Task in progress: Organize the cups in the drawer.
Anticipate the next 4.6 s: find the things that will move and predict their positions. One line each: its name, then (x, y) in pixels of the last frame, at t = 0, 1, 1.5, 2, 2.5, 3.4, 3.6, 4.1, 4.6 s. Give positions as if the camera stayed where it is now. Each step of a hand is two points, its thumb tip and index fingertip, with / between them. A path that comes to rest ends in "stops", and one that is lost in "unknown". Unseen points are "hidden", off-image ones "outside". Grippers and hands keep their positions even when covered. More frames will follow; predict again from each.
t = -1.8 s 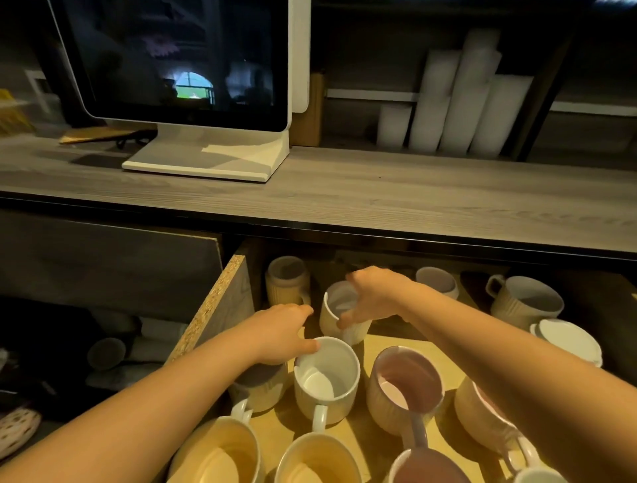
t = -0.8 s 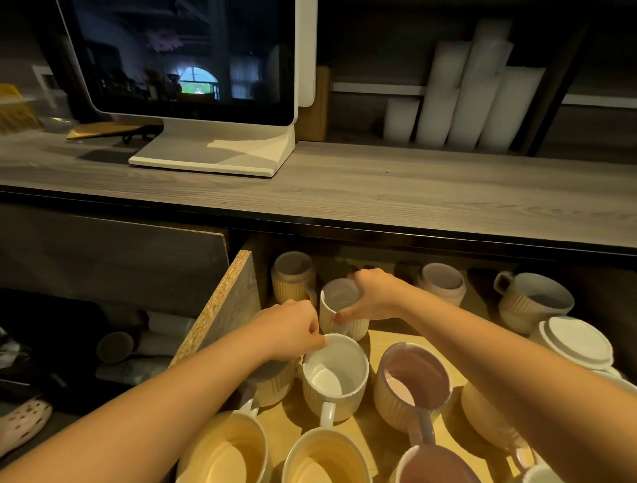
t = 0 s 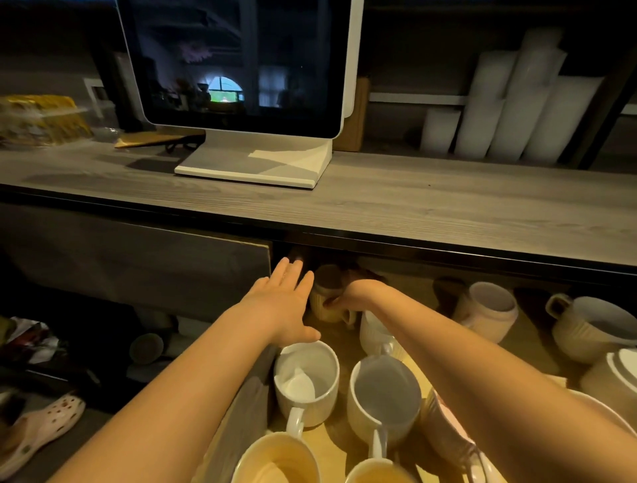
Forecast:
yellow ribbed mug: (329, 294) (399, 298) (435, 305) (458, 315) (440, 314) (371, 301) (350, 296) (326, 302) (323, 315)
left hand: (319, 328)/(313, 263) (385, 351)/(384, 266) (433, 338)/(419, 261) (470, 353)/(441, 257) (433, 334)/(427, 263) (357, 317)/(363, 265) (334, 314)/(340, 259) (314, 323)/(315, 281) (312, 328)/(308, 301)
right hand: (323, 305)/(337, 286) (401, 302)/(410, 261) (464, 303)/(446, 266) (466, 291)/(458, 293) (471, 292)/(429, 291) (360, 302)/(377, 256) (332, 304)/(355, 262) (309, 304)/(330, 271) (306, 318)/(325, 285)

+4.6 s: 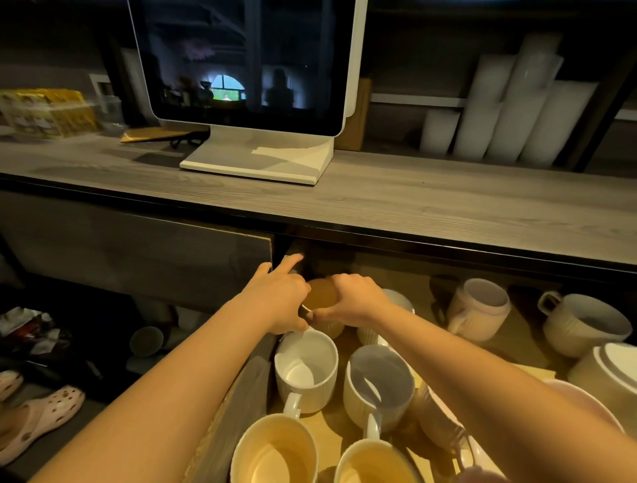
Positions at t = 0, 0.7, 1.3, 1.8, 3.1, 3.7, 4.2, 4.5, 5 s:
pink ribbed mug: (479, 310) (479, 310) (476, 308) (494, 322) (555, 358) (561, 356) (557, 367) (554, 343) (511, 324)
left hand: (311, 317)/(308, 292) (432, 340)/(433, 304) (472, 338)/(455, 309) (471, 340)/(457, 296) (501, 383)/(511, 290) (526, 379)/(510, 299) (525, 386)/(518, 302) (504, 354)/(499, 282) (407, 330)/(405, 291)
right hand: (306, 309)/(324, 278) (452, 321)/(450, 302) (458, 312)/(463, 304) (474, 315)/(493, 311) (547, 386)/(529, 321) (560, 383)/(504, 323) (550, 372)/(522, 288) (522, 346)/(526, 288) (478, 329)/(502, 289)

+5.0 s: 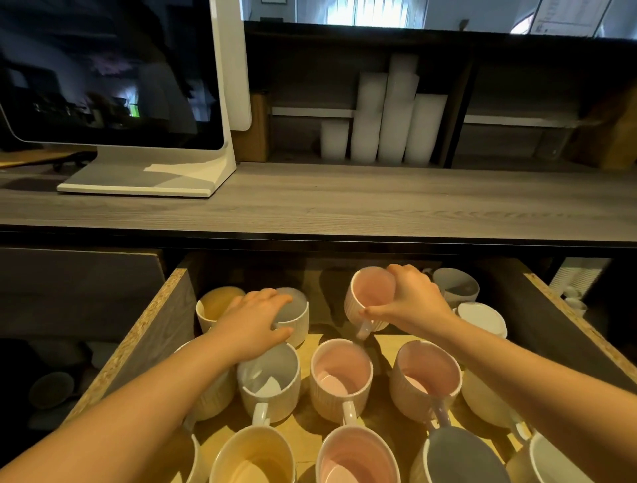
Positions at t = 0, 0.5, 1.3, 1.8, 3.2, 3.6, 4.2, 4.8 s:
pale blue-gray ribbed mug: (290, 315) (290, 315) (290, 315) (275, 314) stops
pink ribbed mug: (370, 299) (329, 310) (333, 313) (334, 312) (345, 305) stops
white ribbed mug: (481, 323) (481, 323) (481, 323) (481, 323) (481, 323) (481, 323) (491, 327) (498, 279)
left hand: (295, 320)/(295, 286) (283, 316)/(290, 296) (285, 322)/(284, 317) (301, 307)/(275, 295) (340, 318)/(342, 283) (426, 323)/(424, 292) (437, 328)/(428, 295) (447, 334)/(438, 249)
right hand: (355, 308)/(376, 271) (322, 321)/(336, 286) (326, 323)/(337, 287) (326, 321)/(338, 288) (379, 313)/(372, 294) (465, 319)/(466, 302) (454, 335)/(466, 293) (468, 280)/(466, 248)

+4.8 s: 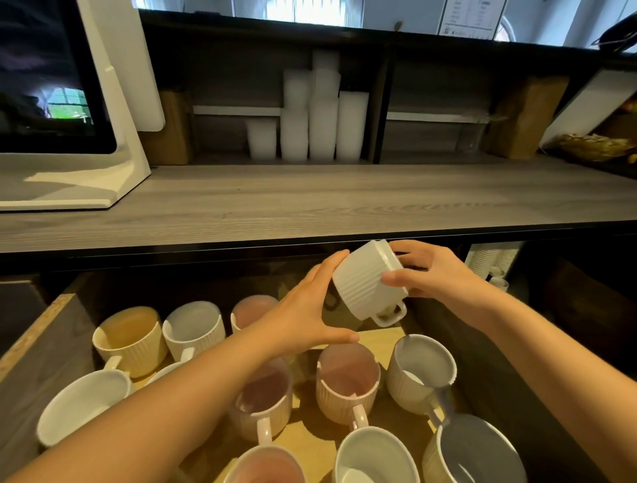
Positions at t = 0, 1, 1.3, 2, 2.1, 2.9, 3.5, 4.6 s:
white ribbed mug: (369, 281) (375, 286) (366, 286) (361, 294) (354, 296) (323, 317) (330, 314) (330, 314)
light gray ribbed mug: (377, 284) (377, 284) (377, 284) (377, 284) (377, 284) (377, 284) (376, 289) (399, 293)
left hand: (362, 333)/(350, 247) (372, 335)/(371, 245) (367, 323)/(363, 249) (315, 324)/(303, 277) (296, 325)/(283, 285) (277, 321)/(263, 290) (294, 318)/(280, 284) (350, 333)/(333, 268)
right hand: (374, 277)/(376, 244) (396, 275)/(368, 270) (378, 262)/(363, 262) (347, 299)/(366, 259) (342, 300)/(363, 266) (316, 325)/(328, 283) (361, 280)/(369, 271) (393, 319)/(395, 251)

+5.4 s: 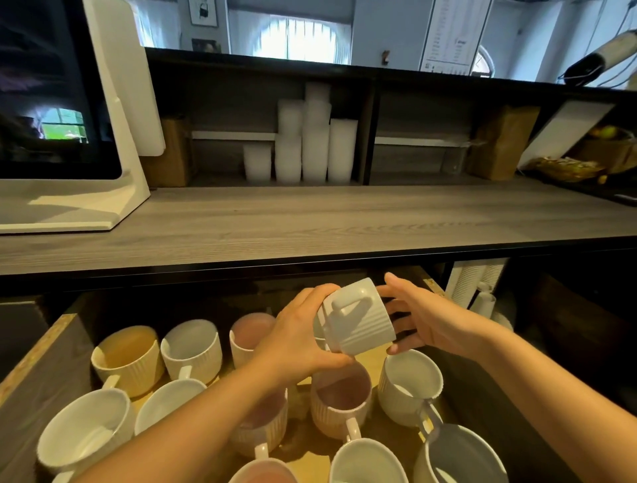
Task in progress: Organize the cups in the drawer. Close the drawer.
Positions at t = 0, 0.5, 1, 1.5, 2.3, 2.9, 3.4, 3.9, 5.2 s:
light gray ribbed mug: (356, 318) (366, 323) (389, 306) (377, 324) (377, 329) (377, 329) (387, 361) (420, 468) hidden
wooden drawer: (262, 406) (262, 406) (262, 406) (262, 406) (262, 406) (262, 406) (262, 406) (262, 406) (283, 360)
left hand: (360, 358)/(349, 288) (362, 352)/(359, 282) (346, 383)/(336, 326) (343, 385)/(336, 330) (344, 386)/(337, 330) (340, 365)/(338, 329) (301, 388)/(302, 346) outside (251, 354)/(241, 272)
right hand: (382, 284)/(364, 291) (370, 309)/(367, 305) (379, 320)/(396, 272) (376, 337)/(369, 292) (374, 341)/(365, 300) (369, 331)/(361, 294) (333, 370)/(323, 332) outside (281, 352)/(283, 269)

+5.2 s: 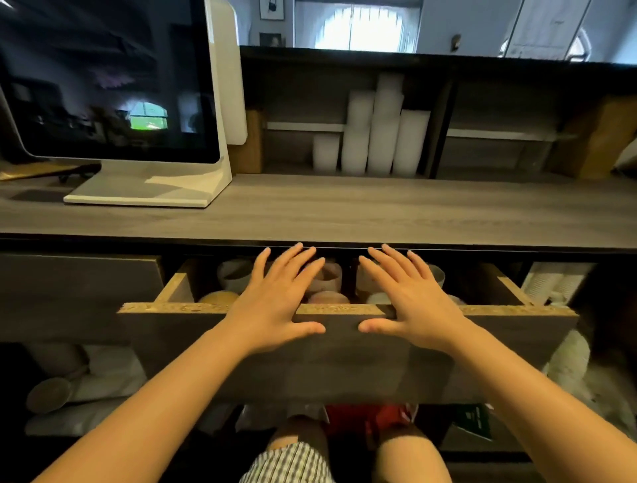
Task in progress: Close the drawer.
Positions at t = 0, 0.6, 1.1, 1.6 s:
wooden drawer: (343, 337) (343, 320) (341, 300) (343, 298)
left hand: (327, 322)/(321, 248) (324, 295)/(316, 222) (321, 266)/(319, 212) (332, 246)/(327, 226)
right hand: (355, 322)/(359, 250) (352, 294)/(365, 228) (346, 269)/(356, 226) (361, 241)/(366, 231)

